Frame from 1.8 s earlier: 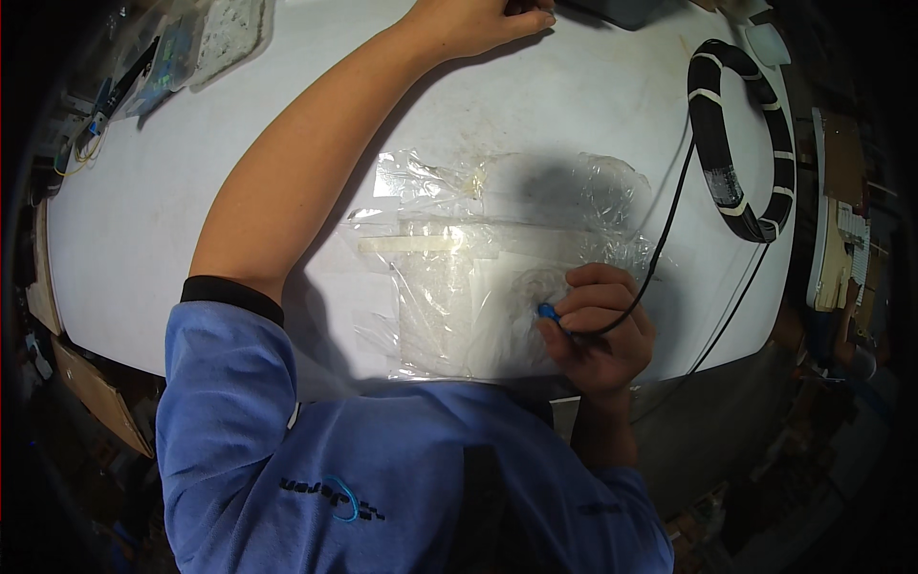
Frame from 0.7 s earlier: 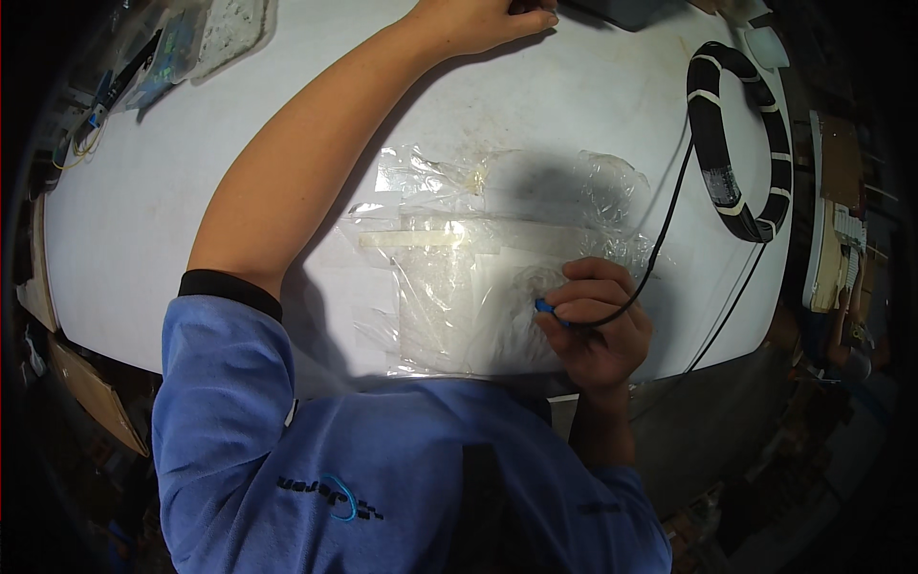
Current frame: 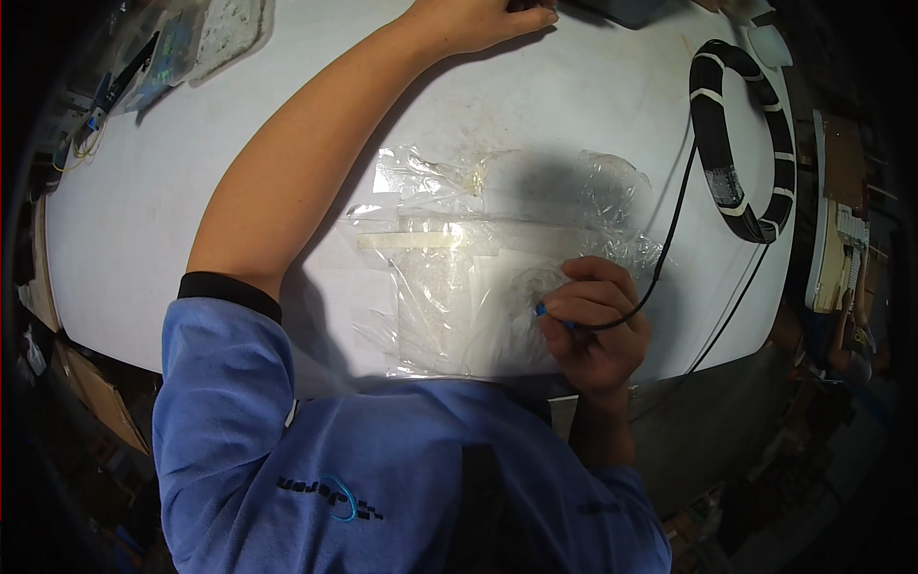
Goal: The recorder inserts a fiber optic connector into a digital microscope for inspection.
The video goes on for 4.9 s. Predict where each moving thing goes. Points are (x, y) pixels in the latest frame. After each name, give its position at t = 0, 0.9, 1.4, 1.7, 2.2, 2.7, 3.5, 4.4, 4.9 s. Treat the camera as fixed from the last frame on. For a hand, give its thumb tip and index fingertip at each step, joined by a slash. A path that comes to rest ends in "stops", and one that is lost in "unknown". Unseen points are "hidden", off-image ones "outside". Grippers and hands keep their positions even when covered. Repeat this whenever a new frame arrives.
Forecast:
blue fiber optic connector on black cable: (542, 309) (541, 305) (543, 310) (543, 312) (543, 308) (560, 305) (554, 316) (560, 301) (563, 303)
right hand: (532, 311)/(551, 303) (535, 310)/(550, 303) (534, 310)/(550, 303) (534, 312)/(549, 304) (535, 312)/(551, 305) (549, 313)/(571, 302) (554, 307)/(571, 302) (562, 297)/(579, 292) (557, 304)/(573, 300)

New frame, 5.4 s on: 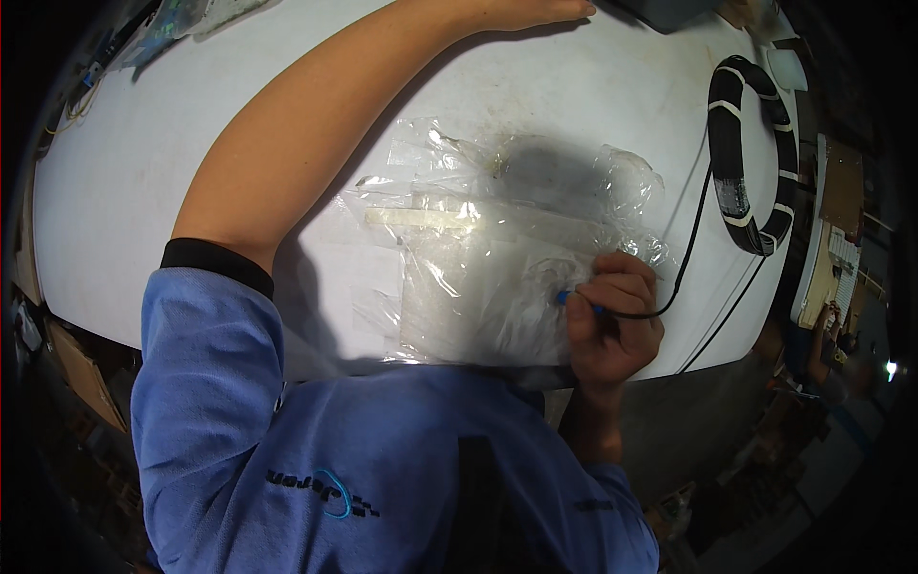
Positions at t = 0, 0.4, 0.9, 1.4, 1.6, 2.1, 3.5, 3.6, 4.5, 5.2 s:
blue fiber optic connector on black cable: (564, 297) (559, 304) (570, 288) (558, 304) (565, 288) (508, 254) outside outside outside outside
right hand: (567, 289)/(585, 287) (564, 294)/(580, 292) (569, 287)/(587, 288) (561, 293)/(578, 291) (568, 283)/(587, 281) (506, 271)/(511, 245) outside outside outside outside

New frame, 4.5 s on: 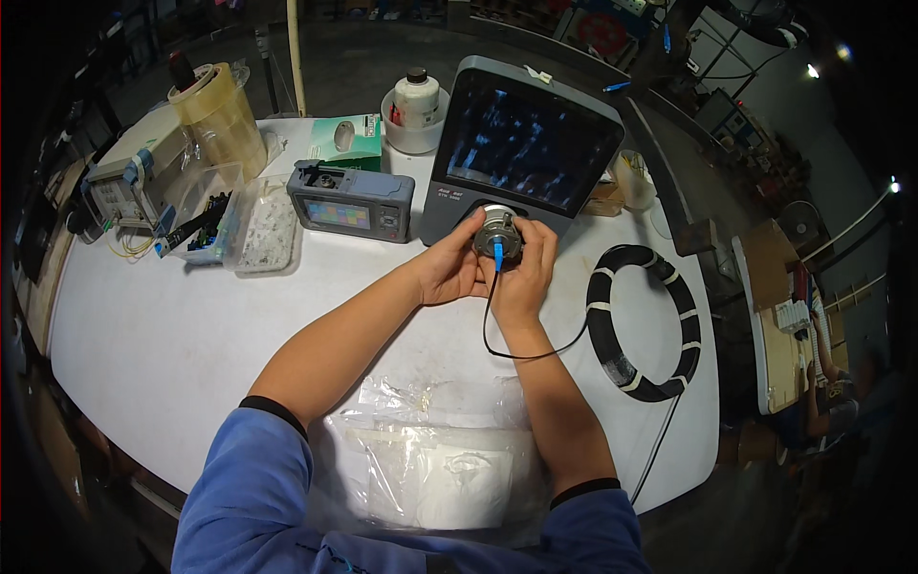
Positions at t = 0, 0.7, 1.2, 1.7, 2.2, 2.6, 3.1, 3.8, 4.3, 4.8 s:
left hand: (477, 207)/(513, 237) (473, 211)/(510, 236) (472, 212)/(510, 234) (471, 212)/(504, 238) (469, 212)/(505, 238) (468, 212)/(503, 241) (469, 211)/(503, 239) (473, 242)/(469, 231) (495, 270)/(494, 221) (497, 268)/(496, 217)

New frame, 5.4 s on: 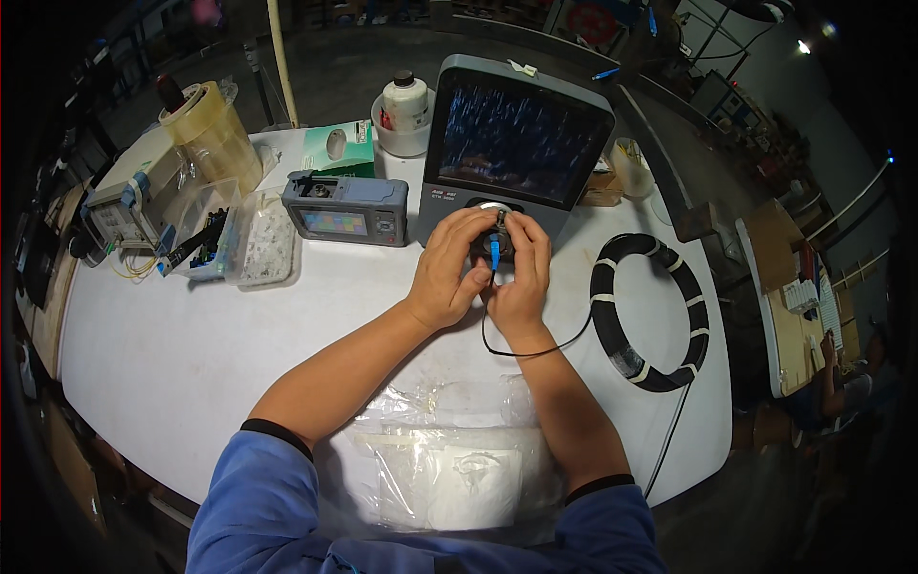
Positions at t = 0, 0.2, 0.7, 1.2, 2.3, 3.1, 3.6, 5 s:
left hand: (493, 269)/(490, 216) (493, 269)/(490, 214) (491, 265)/(487, 212) (492, 264)/(489, 217) (478, 254)/(490, 213) unknown
right hand: (481, 253)/(509, 216) (482, 253)/(507, 217) (512, 249)/(522, 233) (524, 243)/(517, 248) (520, 247)/(518, 241) (518, 245)/(518, 237) (512, 247)/(511, 214) (511, 248)/(517, 215)

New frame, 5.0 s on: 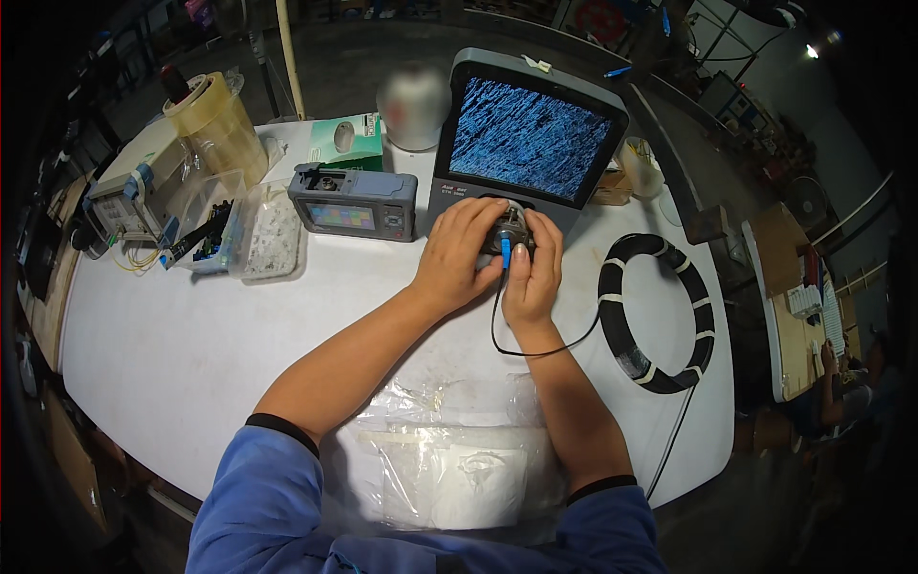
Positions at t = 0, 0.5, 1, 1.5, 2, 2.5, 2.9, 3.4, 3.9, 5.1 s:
right hand: (520, 245)/(526, 212) (525, 243)/(532, 218) (534, 237)/(527, 242) (533, 240)/(528, 242) (534, 242)/(528, 239) (530, 242)/(527, 237) (530, 242)/(527, 236) (529, 241)/(529, 231) (527, 242)/(530, 225) (522, 246)/(519, 215)

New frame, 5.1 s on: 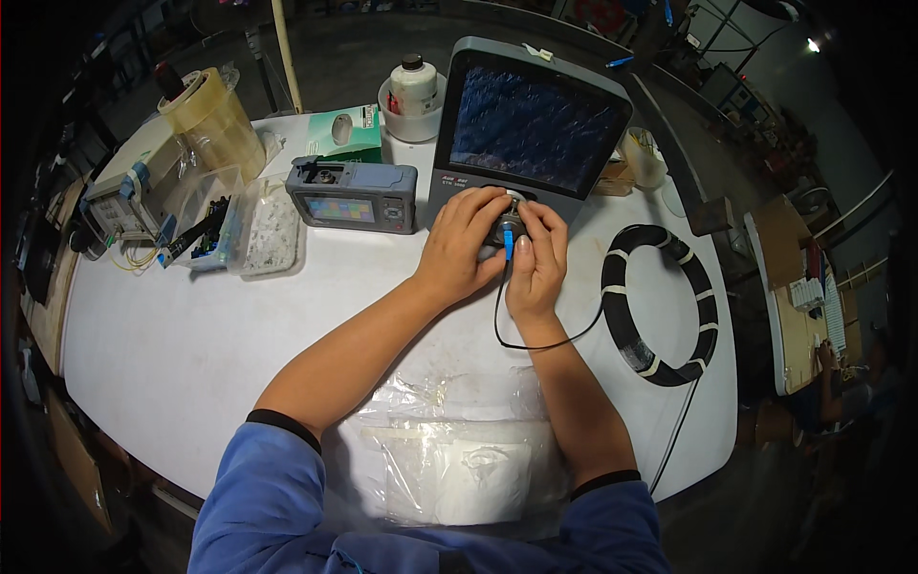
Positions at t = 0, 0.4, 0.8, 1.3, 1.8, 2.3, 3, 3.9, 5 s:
right hand: (524, 238)/(521, 206) (537, 232)/(535, 216) (539, 226)/(531, 235) (538, 232)/(531, 231) (539, 233)/(532, 229) (535, 234)/(530, 228) (527, 234)/(521, 204) (523, 236)/(517, 207) (523, 235)/(529, 206)

